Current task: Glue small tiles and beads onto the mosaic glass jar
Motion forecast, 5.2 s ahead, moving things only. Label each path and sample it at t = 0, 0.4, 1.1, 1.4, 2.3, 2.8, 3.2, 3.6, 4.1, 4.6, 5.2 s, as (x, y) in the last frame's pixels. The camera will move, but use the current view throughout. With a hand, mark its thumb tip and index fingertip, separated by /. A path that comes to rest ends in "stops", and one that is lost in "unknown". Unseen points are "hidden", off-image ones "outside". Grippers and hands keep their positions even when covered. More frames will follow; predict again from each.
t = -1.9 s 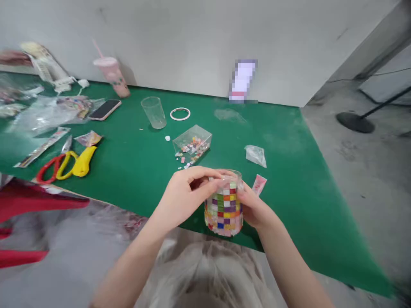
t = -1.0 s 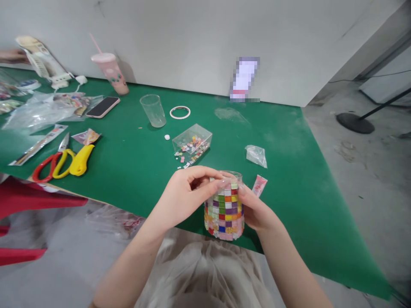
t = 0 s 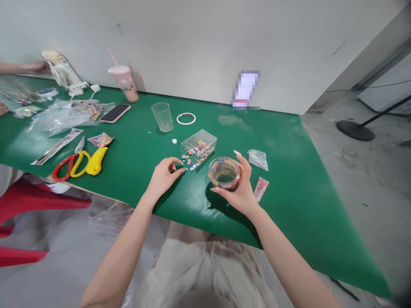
pink glue tube: (261, 189) (261, 189) (261, 189) (261, 189) (261, 189) (261, 185) (261, 180) (288, 185) (279, 189) (283, 190) (294, 192)
small white tile: hidden hidden hidden (195, 192) hidden hidden (216, 192) (236, 195) (250, 209) (249, 210) (242, 207)
left hand: (184, 169)/(182, 165) (191, 171)/(186, 165) (189, 170)/(187, 170) (193, 179)/(186, 184) (206, 194)/(193, 192) (206, 189)/(194, 197) (215, 180)/(211, 205) (238, 181)/(233, 210) (254, 193)/(245, 222) (248, 194)/(243, 224) (240, 189)/(237, 224)
right hand: (212, 190)/(236, 154) (218, 187)/(242, 152) (266, 185)/(294, 162) (214, 207)/(210, 209) (259, 197)/(256, 202) (249, 184)/(266, 198) (251, 179)/(257, 188) (286, 190)/(267, 194) (263, 190)/(264, 199) (258, 190)/(262, 200) (264, 190)/(264, 201)

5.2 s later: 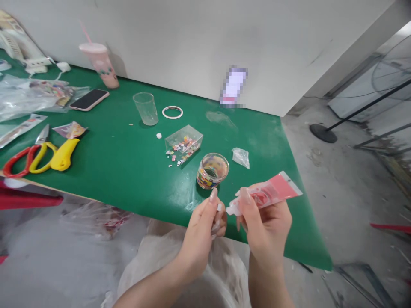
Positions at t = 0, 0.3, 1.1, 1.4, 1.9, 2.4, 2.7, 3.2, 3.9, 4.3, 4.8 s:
pink glue tube: (265, 194) (262, 202) (255, 216) (251, 213) (238, 194) (240, 193) (240, 191) (252, 194) (242, 191) (248, 195) (256, 203)
left hand: (218, 190)/(214, 222) (219, 192)/(213, 220) (217, 189)/(212, 219) (217, 192)/(211, 221) (219, 195)/(215, 224) (218, 200)/(216, 229) (216, 202)/(211, 231) (216, 194)/(210, 225) stops
right hand: (240, 191)/(240, 201) (231, 199)/(229, 205) (230, 197)/(226, 204) (228, 197)/(227, 201) (227, 186)/(221, 179) (226, 188)/(222, 180) (225, 187)/(223, 178) (237, 189)/(235, 178) (226, 193)/(223, 210) (226, 195)/(222, 207) (225, 198)/(227, 213)

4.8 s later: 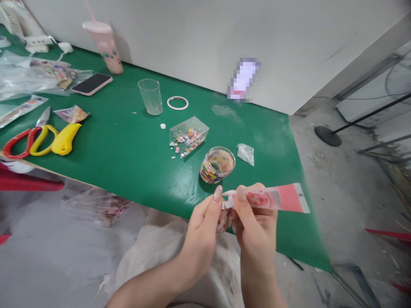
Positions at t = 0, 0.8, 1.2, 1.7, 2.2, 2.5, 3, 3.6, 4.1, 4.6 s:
mosaic glass jar: (216, 165) (216, 165) (216, 165) (216, 165) (218, 166) (217, 170) (222, 178) (221, 181) (211, 188) (212, 191)
pink glue tube: (268, 198) (267, 220) (275, 184) (240, 181) (243, 178) stops
small white tile: (224, 205) (222, 203) (218, 202) (196, 191) (192, 190) hidden hidden hidden hidden hidden
left hand: (224, 189)/(218, 219) (222, 190)/(216, 217) (219, 186)/(213, 220) (194, 175)/(193, 206) (189, 178)/(188, 204) (180, 180)/(182, 202) (211, 169)/(204, 187) (212, 168)/(207, 180) (211, 161)/(199, 179) (212, 169)/(198, 184)
right hand: (234, 192)/(236, 207) (229, 197)/(230, 213) (240, 180)/(246, 197) (232, 183)/(245, 189) (195, 174)/(240, 156) (202, 174)/(238, 158) (205, 188)/(236, 167) (205, 186)/(232, 169) (202, 189)/(228, 171) (202, 191)/(228, 170)

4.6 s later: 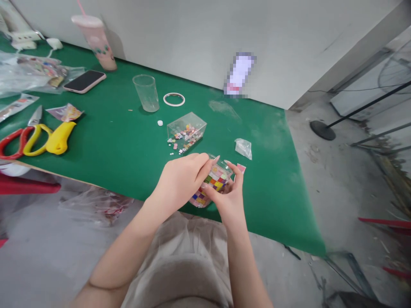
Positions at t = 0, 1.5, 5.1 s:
mosaic glass jar: (211, 182) (206, 203) (220, 167)
left hand: (210, 162)/(198, 176) (215, 172)/(215, 180) unknown
right hand: (202, 184)/(227, 163) (204, 202)/(222, 166) (205, 178)/(238, 151)

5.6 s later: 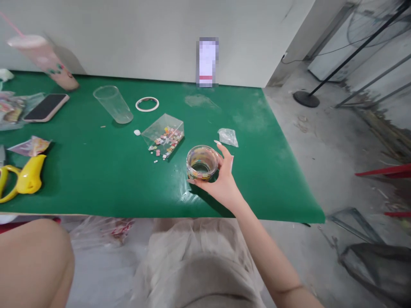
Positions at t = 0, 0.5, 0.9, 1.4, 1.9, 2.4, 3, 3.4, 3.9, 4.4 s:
right hand: (189, 183)/(216, 145) (215, 178)/(231, 139) (245, 146)/(248, 140) (241, 146)/(246, 140) (264, 143)/(267, 138) (185, 172)/(163, 191) (176, 182)/(162, 195) (177, 185)/(161, 190) (185, 182)/(163, 188) (189, 183)/(168, 214)

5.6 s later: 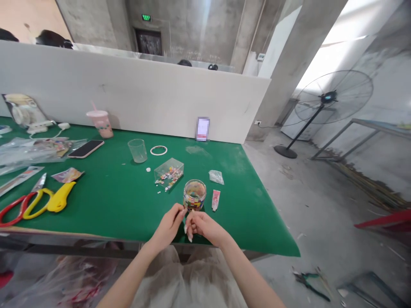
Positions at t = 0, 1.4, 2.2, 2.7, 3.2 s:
pink glue tube: (216, 199) (216, 198) (206, 202) (215, 191) (214, 192)
left hand: (185, 209)/(183, 218) (172, 202)/(169, 213) (173, 200)/(170, 212) (182, 201)/(178, 213) (207, 207)/(203, 210)
right hand: (189, 211)/(187, 228) (212, 198)/(212, 203) (199, 208)/(211, 213) (210, 197)/(207, 196) (213, 187)/(211, 195)

